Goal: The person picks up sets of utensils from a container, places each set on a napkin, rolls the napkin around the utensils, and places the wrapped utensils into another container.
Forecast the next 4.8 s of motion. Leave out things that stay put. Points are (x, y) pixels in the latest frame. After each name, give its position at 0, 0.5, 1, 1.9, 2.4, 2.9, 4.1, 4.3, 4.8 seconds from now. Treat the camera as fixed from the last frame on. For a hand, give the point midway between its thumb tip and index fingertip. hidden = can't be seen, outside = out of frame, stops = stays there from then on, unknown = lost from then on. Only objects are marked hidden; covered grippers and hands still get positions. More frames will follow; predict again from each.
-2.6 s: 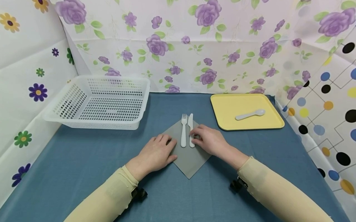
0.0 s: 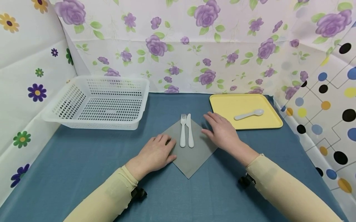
right hand: (201, 123) (209, 120) (215, 117) (227, 114) (233, 114) (237, 115) (236, 117) stops

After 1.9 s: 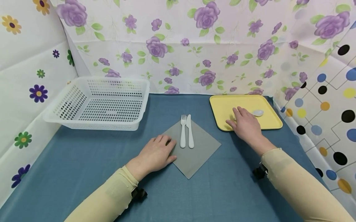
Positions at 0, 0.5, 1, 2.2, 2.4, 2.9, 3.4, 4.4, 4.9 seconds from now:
white plastic spoon: (254, 114) (254, 114) (250, 116) (249, 116) (248, 116) (248, 116) (247, 115) (242, 111) (237, 113)
right hand: (227, 115) (233, 114) (237, 116) (236, 118) (236, 118) (235, 119) (235, 120) (232, 116) (226, 117)

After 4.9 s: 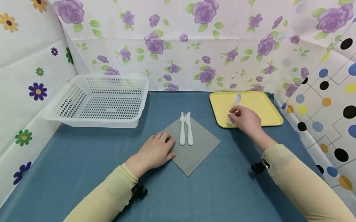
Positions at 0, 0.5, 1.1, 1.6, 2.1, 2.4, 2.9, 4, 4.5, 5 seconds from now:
white plastic spoon: (234, 109) (225, 112) (213, 116) (203, 122) (198, 125) (198, 127) stops
right hand: (226, 114) (217, 118) (207, 124) (198, 128) (194, 131) (193, 132) (192, 132) (192, 133) stops

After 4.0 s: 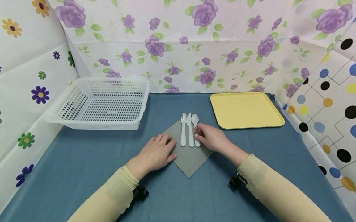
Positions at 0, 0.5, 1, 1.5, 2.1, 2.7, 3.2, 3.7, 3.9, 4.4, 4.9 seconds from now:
left hand: (174, 148) (174, 148) (175, 147) (177, 150) (179, 156) (180, 163) (179, 164) (179, 163) (180, 163) (179, 153) (180, 142)
right hand: (193, 135) (193, 135) (195, 136) (195, 142) (194, 153) (194, 162) (195, 163) (193, 161) (194, 159) (194, 153) (195, 145)

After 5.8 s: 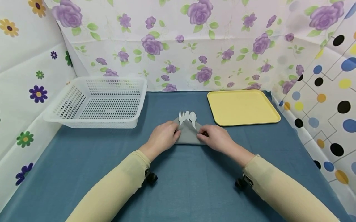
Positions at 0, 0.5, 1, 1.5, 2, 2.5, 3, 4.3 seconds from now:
left hand: (176, 133) (176, 132) (177, 132) (178, 128) (186, 139) (188, 147) stops
right hand: (197, 136) (192, 131) (189, 135) (189, 136) (189, 136) (190, 136) stops

